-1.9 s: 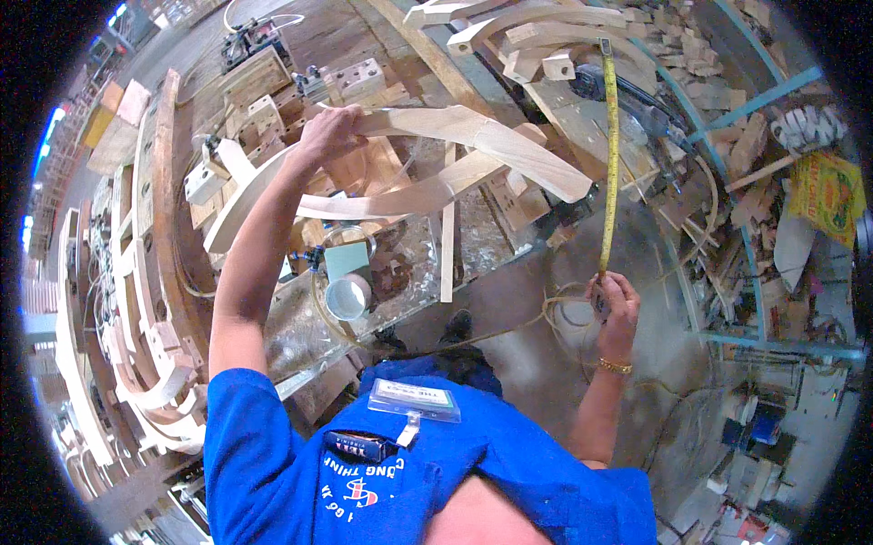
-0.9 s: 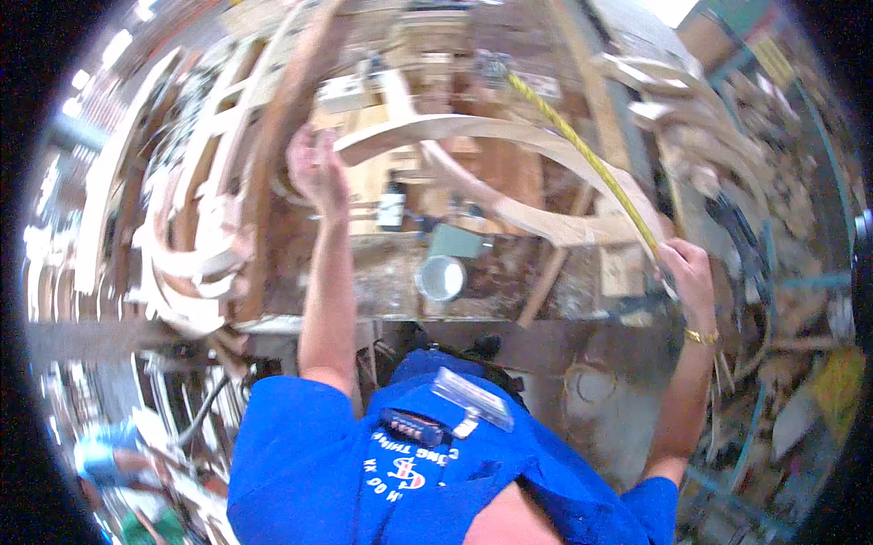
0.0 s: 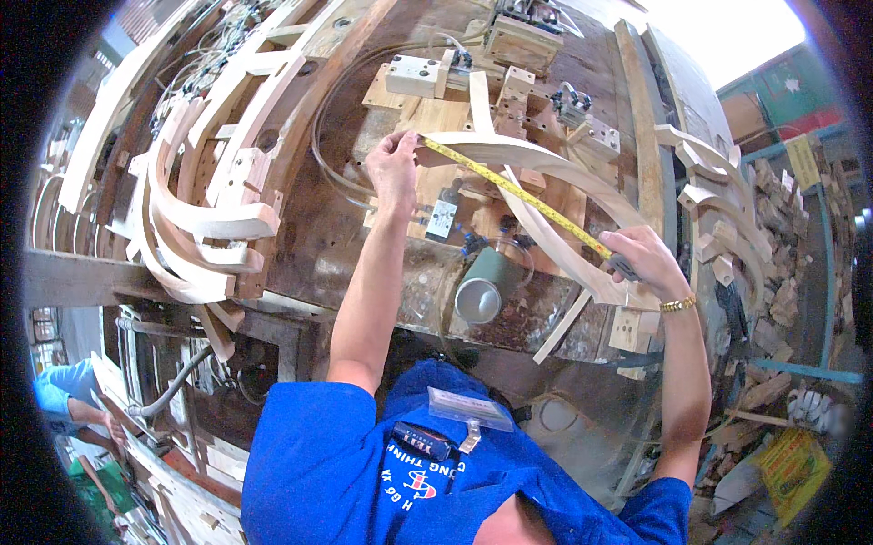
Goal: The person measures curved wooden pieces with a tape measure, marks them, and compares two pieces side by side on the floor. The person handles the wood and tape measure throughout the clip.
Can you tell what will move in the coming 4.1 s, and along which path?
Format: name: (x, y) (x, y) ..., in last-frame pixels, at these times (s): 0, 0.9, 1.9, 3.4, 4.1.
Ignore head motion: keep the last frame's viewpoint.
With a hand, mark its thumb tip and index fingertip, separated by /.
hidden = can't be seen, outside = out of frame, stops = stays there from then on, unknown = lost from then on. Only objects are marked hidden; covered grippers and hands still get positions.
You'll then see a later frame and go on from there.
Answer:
curved wooden piece: (539, 158) (601, 195) (605, 192) (603, 190) (612, 198)
yellow tape measure: (623, 264) (682, 346) (672, 339) stops
left hand: (409, 130)/(415, 132) (391, 125)/(380, 102) (390, 106)/(391, 112) (385, 109)/(387, 113) (410, 118)/(411, 115)
right hand: (604, 233)/(611, 262) (695, 355)/(695, 348) (690, 356)/(688, 355) stops

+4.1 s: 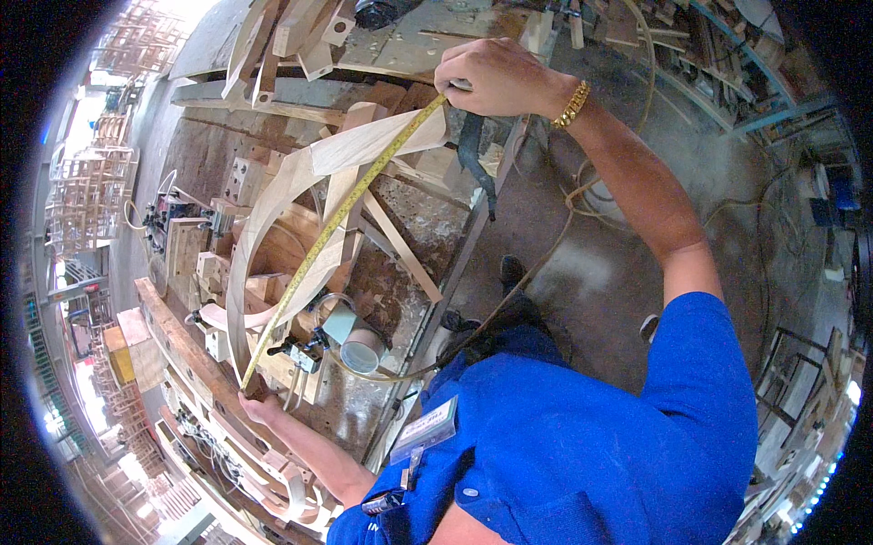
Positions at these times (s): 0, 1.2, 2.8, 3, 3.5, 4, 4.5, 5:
curved wooden piece: (280, 188) (293, 187) (225, 501) outside outside outside outside outside
curved wooden piece: (323, 263) (323, 263) (323, 263) (323, 263) (313, 267) (172, 452) outside outside
yellow tape measure: (458, 86) (464, 232) (408, 225) stops
left hand: (233, 379)/(234, 371) (239, 389)/(236, 384) (238, 505)/(225, 496) outside outside outside outside outside
right hand: (450, 95)/(455, 86) (454, 244)/(447, 220) (253, 280)/(221, 267) (270, 243)/(239, 226) (374, 182)/(354, 171) (279, 386)/(241, 397) (482, 534)/outside (517, 523)/(486, 540)

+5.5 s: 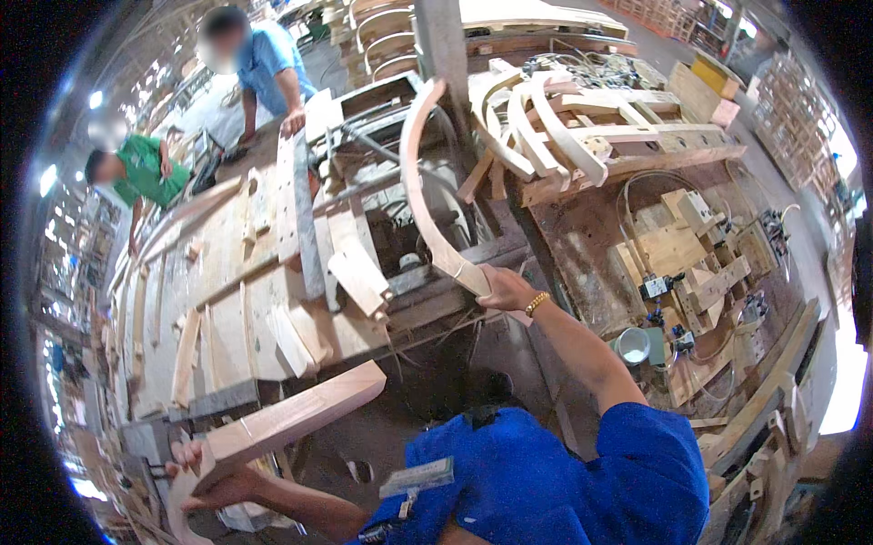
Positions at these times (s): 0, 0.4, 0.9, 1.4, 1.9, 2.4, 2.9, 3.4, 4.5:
curved wooden piece: (211, 456) (263, 397) (281, 346) (318, 303) (297, 290) (310, 303) (240, 348) (246, 413) (275, 231)
curved wooden piece: (423, 225) (411, 184) (428, 188) (430, 200) stops
left hand: (183, 506)/(171, 462) (173, 470)/(158, 433) (166, 383)/(156, 347) (177, 325)/(188, 294) (174, 303)/(177, 277) (188, 296)/(200, 263) (178, 373)/(186, 330) (198, 460)/(187, 401) (308, 207)/(310, 222)
right hand: (479, 301)/(478, 269) (481, 261)/(476, 236) (488, 277)/(500, 246) (669, 349)/(673, 348) (668, 421)/(665, 422) (671, 426)/(674, 431) (706, 390)/(713, 391) (579, 248)/(574, 234) (351, 331)/(356, 323)

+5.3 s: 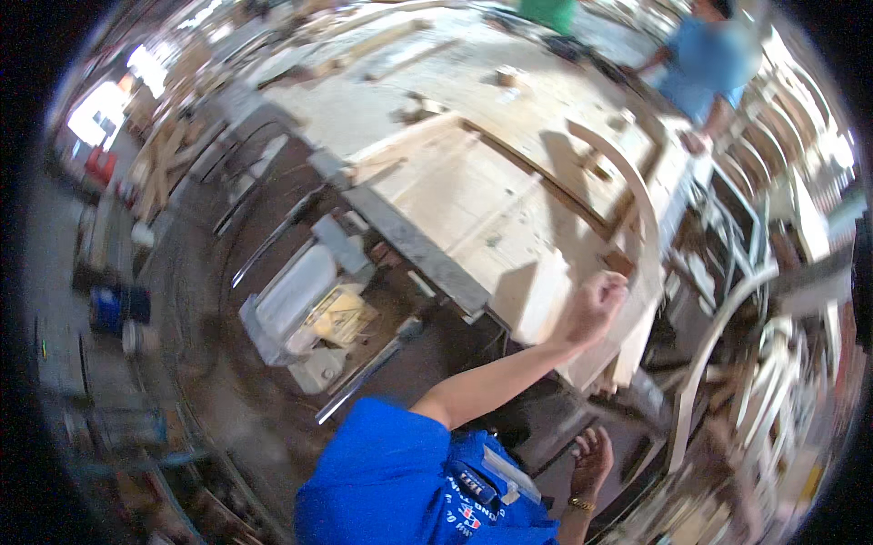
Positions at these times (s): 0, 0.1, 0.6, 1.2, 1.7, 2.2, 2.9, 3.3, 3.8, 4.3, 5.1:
curved wooden piece: (649, 245) (649, 245) (649, 245) (649, 245) (649, 245) (649, 245) (649, 245) (649, 245) (632, 257) stops
long thin wooden strip: outside outside outside outside (653, 544) (683, 449) (660, 339) (675, 350) stops
short pointed wood sliver: hidden hidden hidden hidden hidden hidden (640, 376) (635, 355) (637, 310) (624, 324) (616, 324)
left hand: (620, 290)/(619, 283) (599, 317)/(604, 310) (607, 511)/(608, 509) outside (605, 509)/(609, 498) (662, 426)/(668, 410) (644, 384)/(659, 363) (636, 368)/(637, 352) (603, 355)/(585, 309) (594, 350)/(581, 310) (593, 351)/(581, 310)
right hand: (609, 437)/(599, 427) (601, 461)/(599, 450) outside outside (631, 525)/(631, 531) (671, 474)/(668, 479) (684, 281)/(694, 283) (664, 342)/(655, 333) (639, 317)/(638, 307) (626, 336)/(624, 325) (618, 334)/(613, 324)

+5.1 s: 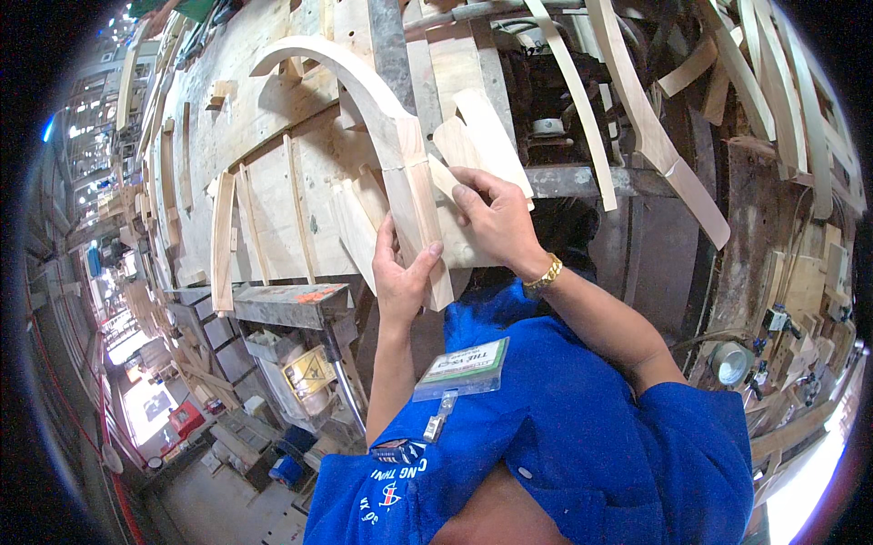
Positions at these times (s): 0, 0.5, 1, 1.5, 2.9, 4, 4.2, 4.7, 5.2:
short pointed wood sliver: (445, 178) (443, 180) (440, 179) (428, 180) (396, 141) (414, 145) stops
left hand: (437, 243)/(400, 208) (437, 244)/(401, 208) (438, 244)/(403, 206) (437, 244)/(403, 207) (463, 233)/(419, 196) stops
right hand: (454, 190)/(447, 177) (451, 191)/(444, 178) (454, 190)/(445, 177) (446, 191)/(435, 174) (401, 125)/(380, 132) (438, 123)/(404, 138) (431, 121)/(402, 137) (416, 123)/(396, 140) (422, 118)/(403, 136)

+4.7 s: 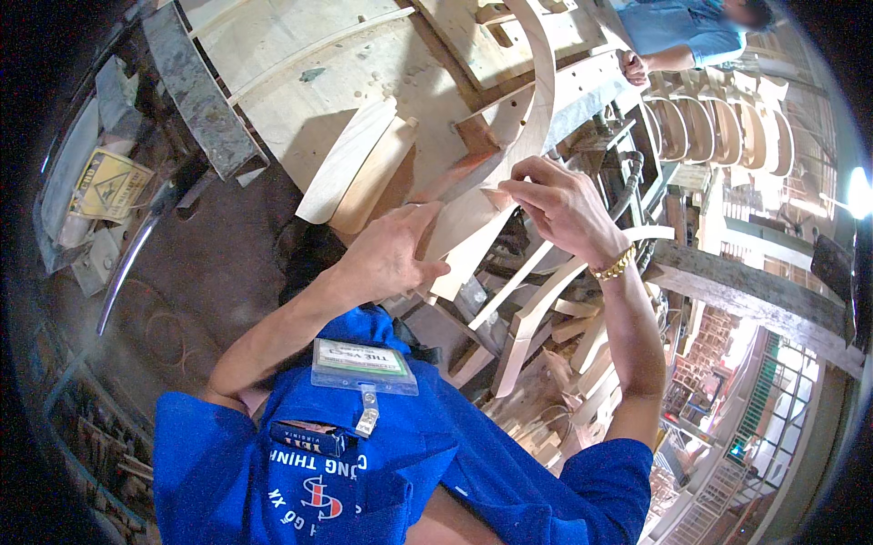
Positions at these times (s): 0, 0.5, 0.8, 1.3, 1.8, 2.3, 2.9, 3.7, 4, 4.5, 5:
curved wooden piece: (527, 143) (528, 144) (527, 141) (526, 141) (525, 142) (525, 139) (521, 153) (518, 160) stops
short pointed wood sliver: (496, 198) (505, 200) (506, 188) (506, 193) (505, 186) (497, 188) (502, 202) (536, 250) (519, 277) (500, 334) (514, 343)
left hand: (445, 268)/(443, 212) (445, 271)/(441, 209) (442, 264)/(438, 205) (441, 259)/(438, 207) (442, 259)/(443, 200) (444, 260)/(442, 208) (442, 265)/(440, 203) (458, 211)/(440, 172) (467, 151)/(458, 138) (498, 220)/(504, 206) (522, 298)/(517, 280)
right hand: (526, 201)/(510, 189) (533, 206)/(518, 196) (532, 195)/(518, 186) (526, 195)/(519, 186) (521, 181)/(517, 178) (510, 180)/(509, 174) (518, 205)/(515, 201) (548, 253)/(539, 244) (519, 286)/(520, 270) (499, 341)/(503, 334) (514, 346)/(520, 339)

